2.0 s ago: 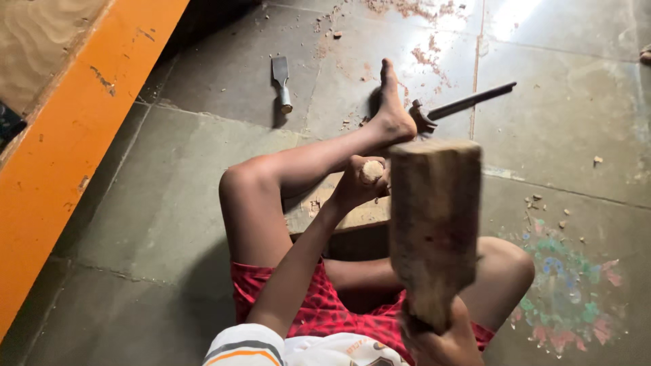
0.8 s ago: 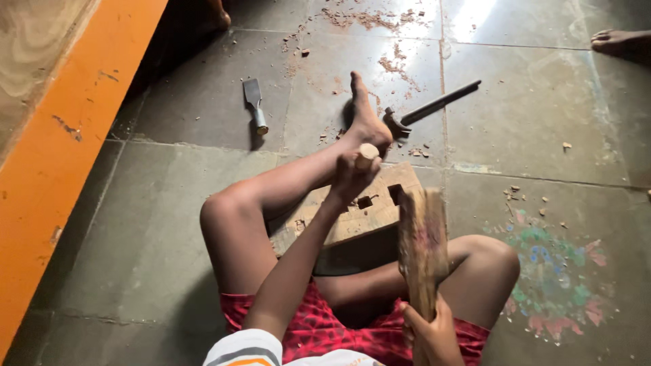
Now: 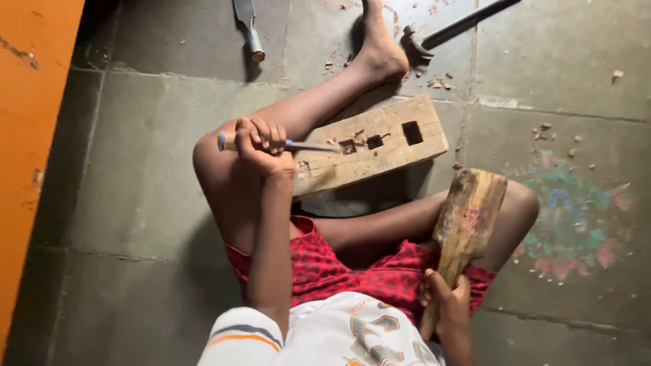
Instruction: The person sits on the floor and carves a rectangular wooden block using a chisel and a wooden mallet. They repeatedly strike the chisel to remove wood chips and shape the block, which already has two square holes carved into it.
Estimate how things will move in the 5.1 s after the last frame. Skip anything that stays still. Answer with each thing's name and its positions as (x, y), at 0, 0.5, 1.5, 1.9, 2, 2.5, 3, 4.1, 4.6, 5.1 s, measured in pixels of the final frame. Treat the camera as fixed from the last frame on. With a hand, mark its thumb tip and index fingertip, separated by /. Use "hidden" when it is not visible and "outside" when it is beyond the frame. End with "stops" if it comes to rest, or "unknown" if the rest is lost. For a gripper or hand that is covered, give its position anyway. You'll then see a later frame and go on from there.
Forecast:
wooden mallet: (463, 242) (456, 239) (454, 236) (454, 235) (452, 236) (453, 238) (450, 241) (448, 233) stops
wooden-handled chisel: (277, 143) (308, 129) (327, 103) (370, 114) (383, 114) (358, 70) (340, 75) (332, 125) (328, 126) (363, 112)
left hand: (236, 120)/(252, 138) (311, 98)/(301, 109) (306, 75)/(308, 86) (394, 112)/(386, 101) (409, 114)/(404, 103) (375, 129)/(373, 120) (378, 115)/(369, 99) (354, 98)/(338, 112) (341, 97)/(332, 107) (399, 99)/(388, 92)
right hand: (428, 269)/(434, 273) (426, 268)/(431, 272) (426, 267)/(433, 269) (426, 265)/(434, 266) (426, 267)/(434, 267) (426, 269)/(434, 270) (422, 270)/(432, 268) (423, 259)/(431, 262) (422, 257)/(430, 259) (427, 257)/(434, 258)

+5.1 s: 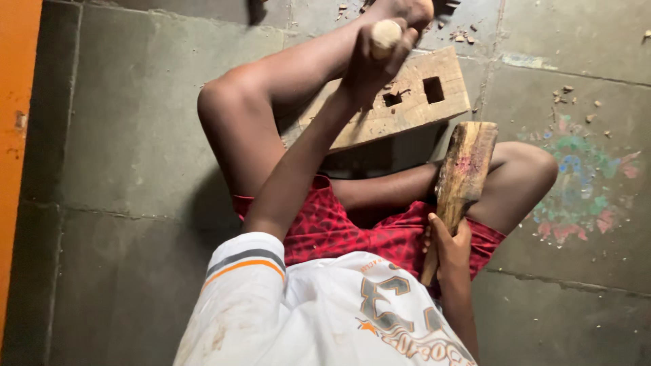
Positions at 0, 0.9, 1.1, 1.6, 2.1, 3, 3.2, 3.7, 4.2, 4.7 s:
wooden mallet: (458, 191) (456, 192) (453, 194) (453, 196) (442, 217) (462, 111) (492, 102) (483, 112) (464, 126) (490, 102)
wooden-handled chisel: (377, 59) (356, 65) (357, 59) (365, 59) (383, 72) (396, 48) (400, 50) (412, 56) (405, 69) (405, 62)
left hand: (417, 46)/(406, 37) (385, 33)/(371, 48) (385, 32)/(371, 38) (404, 40)/(392, 44) (422, 64)/(404, 62) (427, 61)/(414, 55) (433, 57)/(418, 61) (435, 64)/(424, 60) (439, 66)/(427, 57) (439, 64)/(424, 64)
right hand: (432, 217)/(438, 218) (427, 218)/(435, 221) (426, 222)/(434, 222) (426, 222)/(433, 223) (411, 260)/(422, 252) (432, 178)/(441, 169) (443, 177)/(454, 171) (447, 182)/(457, 175) (444, 188)/(451, 174) (464, 173)/(467, 166)

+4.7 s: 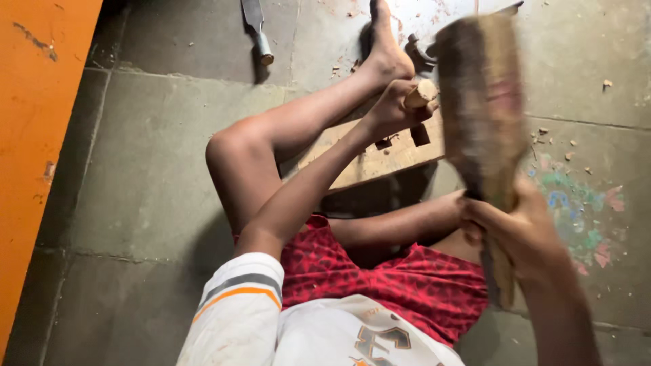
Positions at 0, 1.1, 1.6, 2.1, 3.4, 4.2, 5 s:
wooden mallet: (486, 137) (588, 161) (604, 205) (595, 159) (486, 211) (457, 218) (460, 204)
wooden-handled chisel: (406, 107) (410, 104) (411, 99) (417, 105) (415, 122) (414, 127) (416, 112)
left hand: (437, 106)/(424, 107) (439, 107)/(422, 108) (439, 107)/(424, 107) (441, 109)/(428, 109) (449, 129)/(441, 126) (435, 120)/(442, 98) (426, 121)/(436, 106)
right hand: (471, 203)/(473, 196) (514, 203)/(523, 193) (529, 210)/(531, 203) (500, 203)/(511, 199) (455, 240)/(460, 241) (433, 241)/(440, 242) (436, 229)/(446, 228)

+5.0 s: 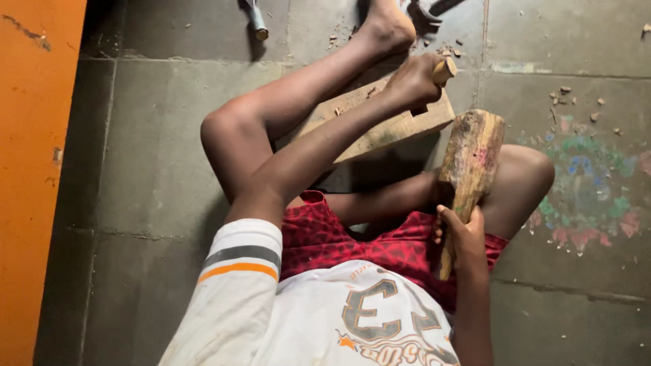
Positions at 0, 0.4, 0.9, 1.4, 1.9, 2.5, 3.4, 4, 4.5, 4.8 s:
wooden mallet: (467, 181) (464, 183) (460, 186) (466, 184) (469, 181) (475, 178) (454, 122) (518, 111) (535, 117) (465, 115)
wooden-handled chisel: (422, 82) (423, 87) (369, 64) (348, 86) (341, 82) (402, 66) (390, 72) (397, 80) (402, 84) (399, 79)
left hand: (433, 92)/(443, 75) (440, 91)/(447, 83) (408, 48)/(411, 40) (374, 63)/(376, 59) (363, 59)/(367, 51) (423, 50)/(428, 37) (426, 75)/(425, 51) (431, 74)/(424, 69) (434, 82)/(427, 76) (428, 84)/(425, 75)
right hand: (441, 208)/(452, 207) (437, 210)/(451, 210) (434, 212)/(448, 209) (438, 211)/(452, 210) (444, 213)/(454, 209) (452, 211)/(458, 206) (444, 209)/(455, 171) (480, 194)/(486, 176) (495, 175)/(499, 175) (458, 186)/(463, 178)

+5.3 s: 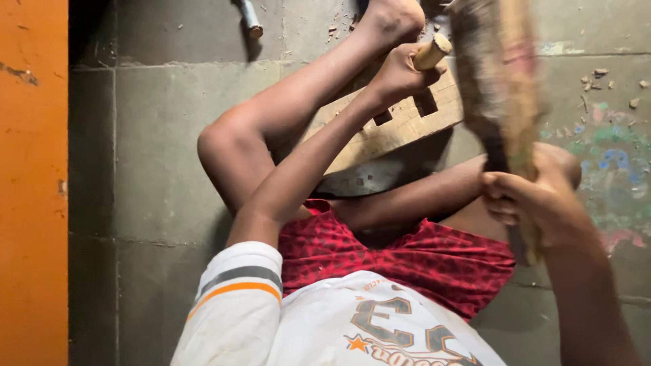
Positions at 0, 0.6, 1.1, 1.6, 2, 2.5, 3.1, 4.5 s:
wooden mallet: (503, 102) (606, 102) (491, 131) (461, 156) (458, 154) (459, 156) (460, 145) (458, 100)
wooden-handled chisel: (413, 69) (418, 73) (353, 91) (317, 86) (338, 74) (344, 64) (350, 51) (395, 61)
left hand: (447, 71)/(437, 70) (445, 72)/(431, 72) (376, 91)/(368, 86) (315, 59)/(309, 68) (361, 39)/(351, 47) (369, 43)/(352, 36) (377, 22)/(369, 33) (418, 52)/(403, 12)
right hand: (495, 179)/(500, 174) (536, 146)/(538, 156) (460, 184)/(473, 174) (435, 200)/(454, 181) (433, 197)/(446, 182) (433, 197)/(447, 183) (432, 185)/(447, 180) (421, 154)/(430, 150)

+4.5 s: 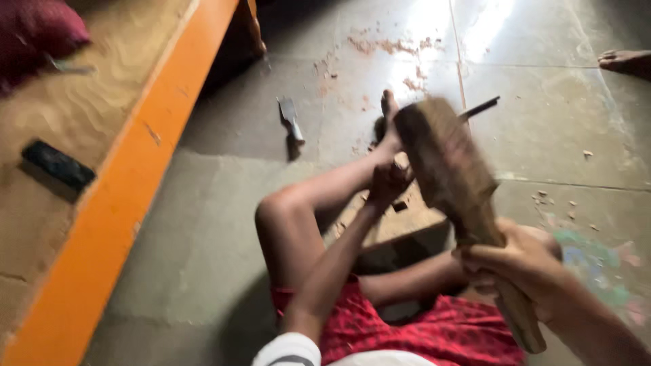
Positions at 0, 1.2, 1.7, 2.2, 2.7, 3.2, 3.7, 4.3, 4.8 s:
wooden mallet: (460, 193) (464, 239) (453, 252) (447, 247) (449, 250) (449, 246) (506, 186) (477, 193) (456, 202)
wooden-handled chisel: (395, 173) (370, 166) (412, 155) (393, 161) (370, 168) (371, 163) (390, 161) (378, 160) (388, 155)
left hand: (411, 169)/(403, 145) (386, 161)/(379, 154) (444, 148)/(433, 148) unknown
right hand: (437, 227)/(440, 227) (453, 289)/(459, 284) (437, 293)/(445, 286) (432, 289)/(441, 279) (433, 290)/(443, 282) (437, 287)/(443, 276) (486, 272)/(486, 256) (463, 273)/(468, 263) (454, 284)/(454, 264)

